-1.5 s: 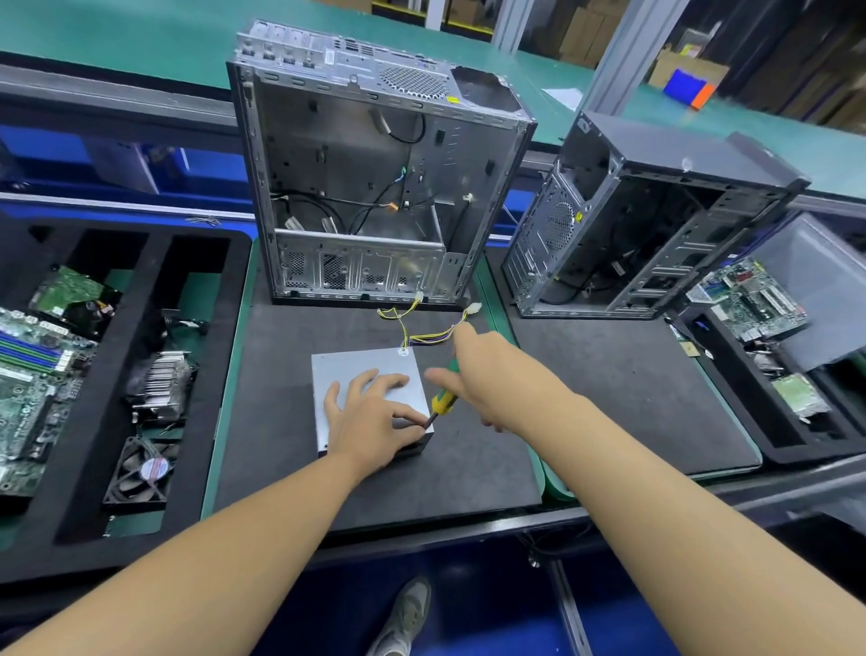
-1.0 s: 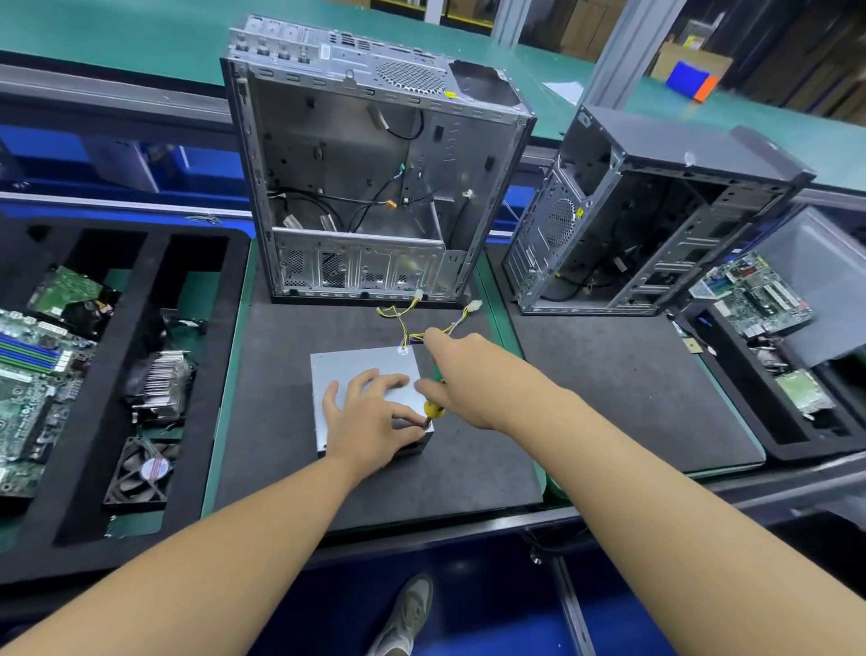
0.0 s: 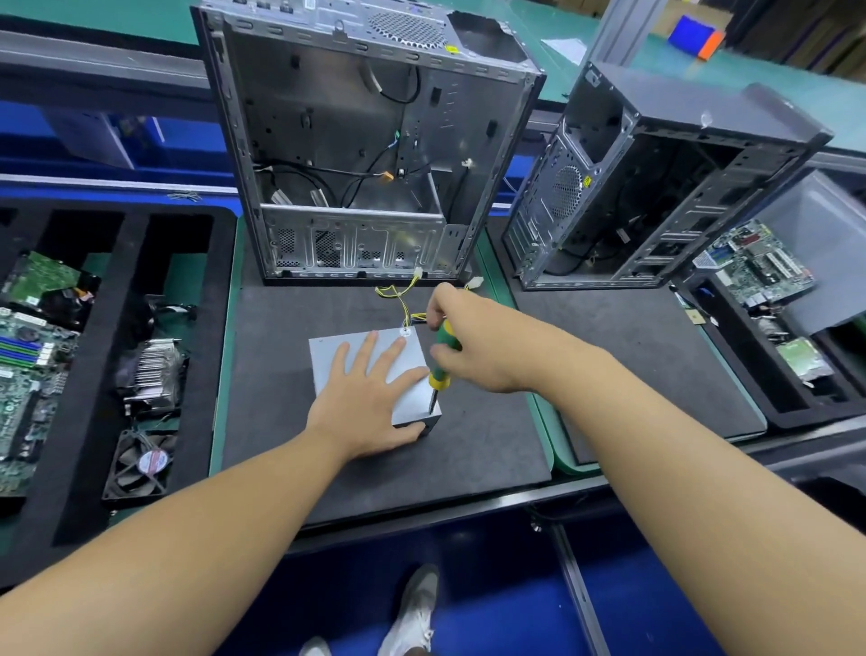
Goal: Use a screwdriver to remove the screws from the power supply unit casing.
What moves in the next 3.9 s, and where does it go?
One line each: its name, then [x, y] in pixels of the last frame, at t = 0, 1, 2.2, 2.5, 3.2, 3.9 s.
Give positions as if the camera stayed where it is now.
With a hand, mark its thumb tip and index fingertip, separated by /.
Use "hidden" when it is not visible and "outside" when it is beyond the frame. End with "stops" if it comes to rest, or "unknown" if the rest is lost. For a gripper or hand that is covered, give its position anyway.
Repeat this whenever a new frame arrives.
right hand: [434, 345]/[443, 329] [433, 349]/[449, 332] [431, 355]/[437, 327] [447, 367]/[429, 347] [440, 336]/[440, 330] [435, 333]/[440, 329]

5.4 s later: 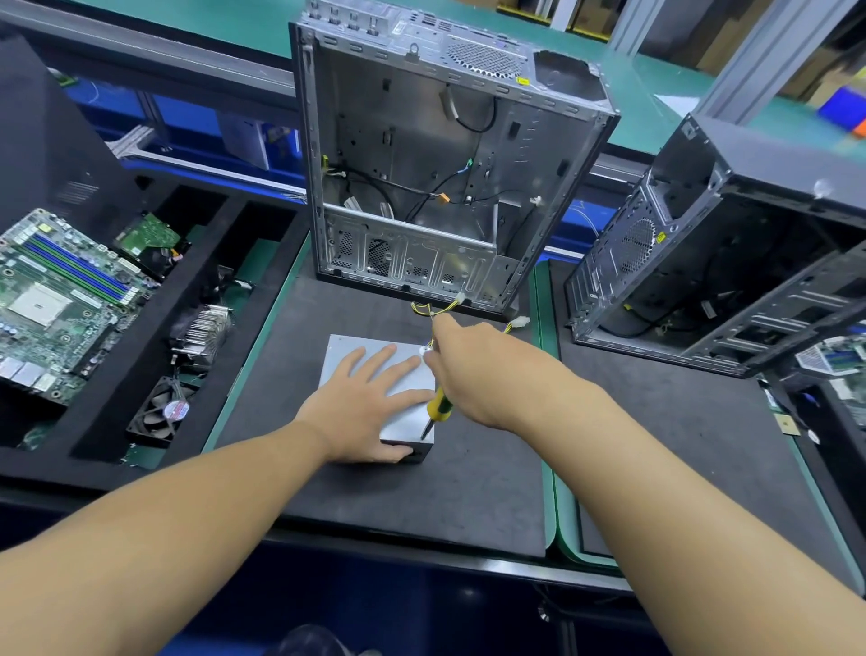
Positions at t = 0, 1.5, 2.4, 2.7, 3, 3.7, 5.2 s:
green and yellow screwdriver: [437, 408] [438, 408] [437, 409] [434, 403] [434, 409] [433, 410] [324, 328]
left hand: [408, 448]/[427, 387] [410, 449]/[426, 385] [408, 449]/[424, 387] [410, 453]/[430, 406] [413, 443]/[430, 403] [418, 444]/[422, 440] [48, 295]/[98, 330]
right hand: [436, 365]/[450, 357] [427, 359]/[440, 347] [442, 373]/[435, 350] [425, 348]/[437, 343] [421, 351]/[439, 351] [441, 379]/[434, 367] [324, 283]/[317, 287]

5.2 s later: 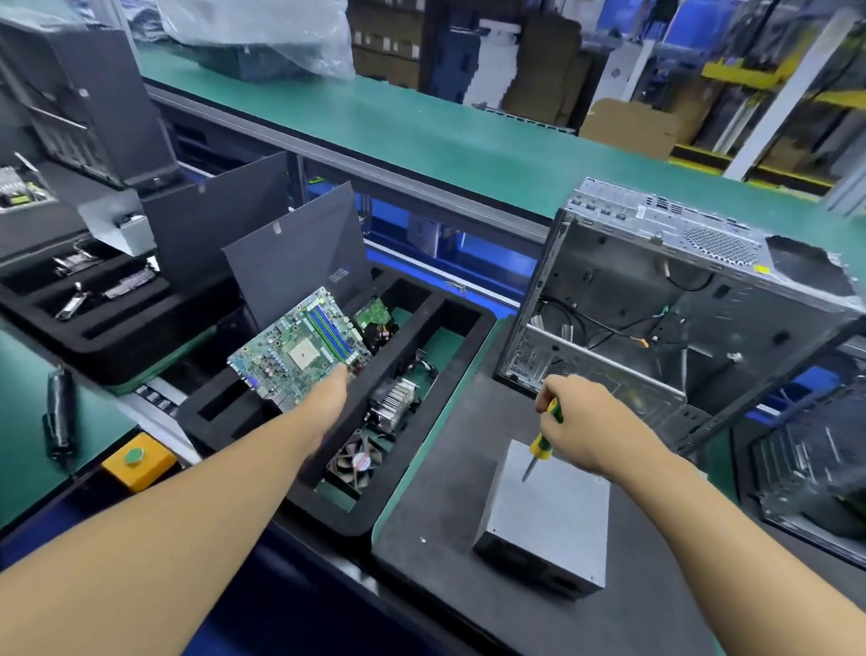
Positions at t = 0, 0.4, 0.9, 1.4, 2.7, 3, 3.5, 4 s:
green and yellow screwdriver: [540, 448] [585, 438] [552, 436] [548, 424] [524, 417] [524, 418] [532, 420] [539, 424]
left hand: [343, 365]/[354, 392] [496, 442]/[491, 424] [519, 467]/[520, 444] [523, 449]/[510, 447] [518, 452]/[521, 445] stops
right hand: [548, 409]/[541, 411] [598, 399]/[597, 396] [569, 416]/[567, 410] [568, 408]/[569, 404] [531, 405]/[536, 401] [530, 409]/[533, 405] [547, 413]/[549, 406] [559, 416]/[560, 409]

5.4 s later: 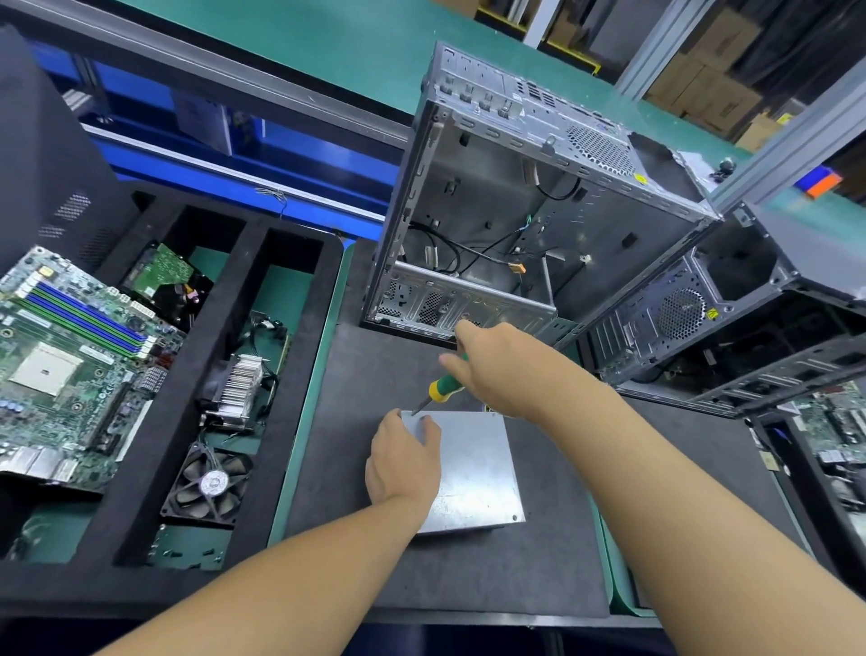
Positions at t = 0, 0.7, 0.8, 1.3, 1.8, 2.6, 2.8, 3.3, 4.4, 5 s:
right hand: [446, 356]/[471, 357] [434, 375]/[452, 350] [433, 348]/[476, 345] [445, 348]/[456, 340] [432, 368]/[439, 341] [437, 349]/[458, 331] [445, 351]/[457, 337] [442, 362]/[455, 341] [445, 370]/[445, 359] [441, 331]/[469, 331]

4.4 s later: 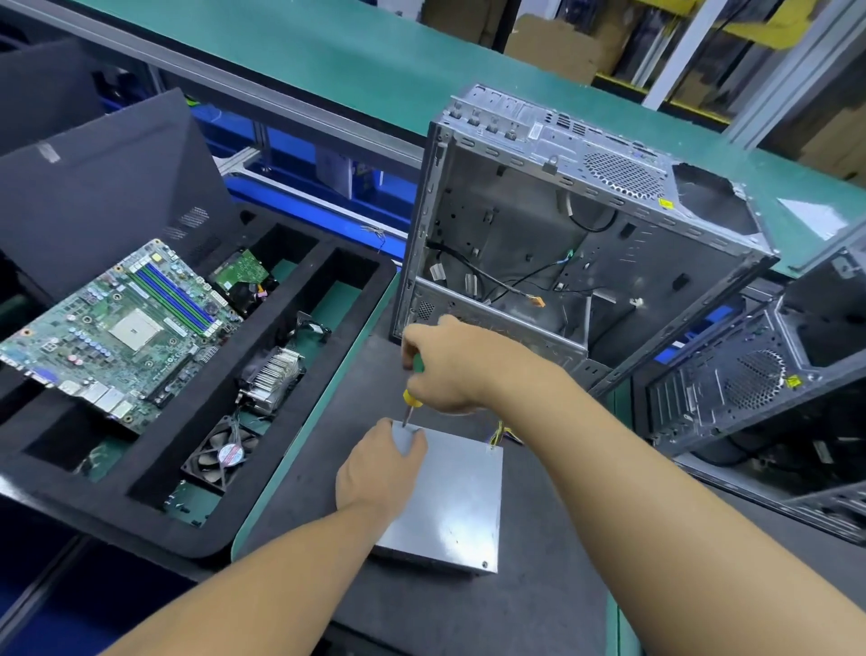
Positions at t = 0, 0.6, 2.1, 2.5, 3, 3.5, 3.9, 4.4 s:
right hand: [415, 374]/[420, 365] [416, 334]/[451, 342] [412, 347]/[442, 343] [416, 348]/[440, 342] [413, 339]/[429, 343] [427, 346]/[443, 340] [413, 336]/[428, 334] [411, 360]/[415, 357]

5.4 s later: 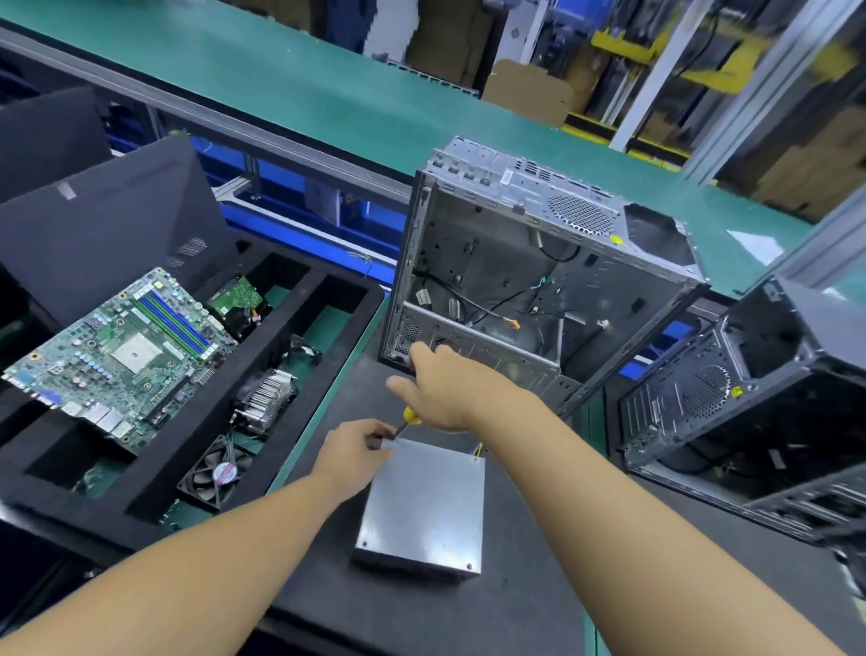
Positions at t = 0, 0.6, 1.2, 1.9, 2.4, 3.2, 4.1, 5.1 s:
green and yellow screwdriver: [411, 415] [403, 406] [399, 403] [396, 404] [403, 403] [398, 407] [345, 387] [400, 370]
left hand: [388, 448]/[394, 435] [390, 449]/[390, 438] [392, 439]/[393, 439] [390, 445]/[383, 444] [389, 441]/[384, 441] [386, 447]/[391, 440] [232, 410]/[228, 419] [347, 505]/[371, 428]
right hand: [400, 381]/[419, 374] [411, 385]/[413, 364] [414, 383]/[408, 377] [403, 358]/[413, 351] [416, 357]/[418, 352] [411, 371]/[412, 355] [349, 353]/[345, 351] [404, 337]/[415, 332]

